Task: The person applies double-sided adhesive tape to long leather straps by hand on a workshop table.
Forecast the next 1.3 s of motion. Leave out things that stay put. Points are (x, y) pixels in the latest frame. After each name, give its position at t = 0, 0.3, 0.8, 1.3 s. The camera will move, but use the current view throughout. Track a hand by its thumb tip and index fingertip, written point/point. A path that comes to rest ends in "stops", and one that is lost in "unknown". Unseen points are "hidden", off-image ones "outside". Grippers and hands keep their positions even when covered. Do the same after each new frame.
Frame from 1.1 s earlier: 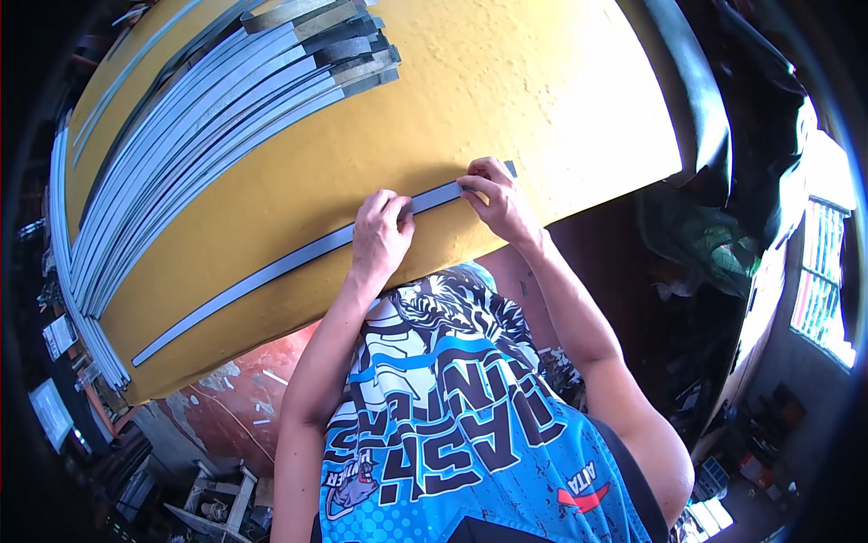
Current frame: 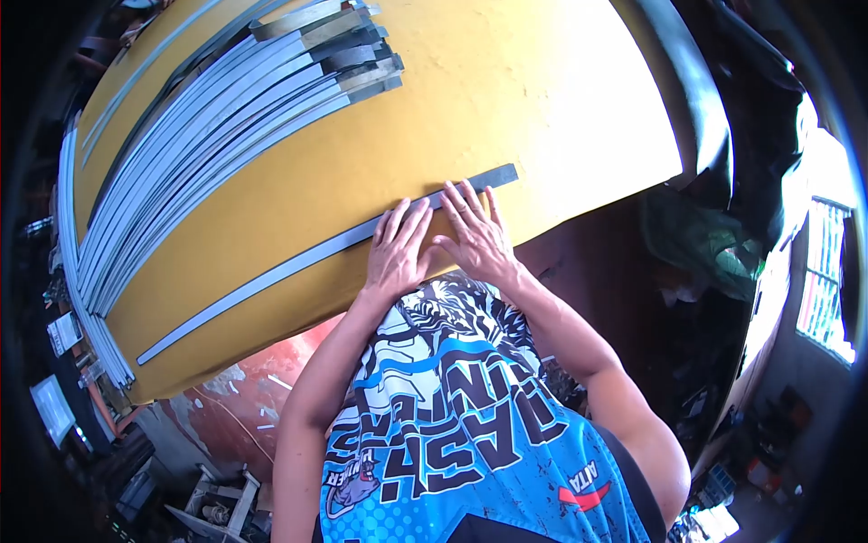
long leather strap with white tape: (330, 247) (315, 255) (289, 269) (251, 289)
left hand: (432, 249)/(427, 208) (376, 268)/(343, 233) (323, 289)/(284, 264) (204, 338)/(179, 328)
right hand: (435, 242)/(444, 195) (435, 235)/(443, 193) (436, 234)/(453, 190) (471, 183)/(516, 169)

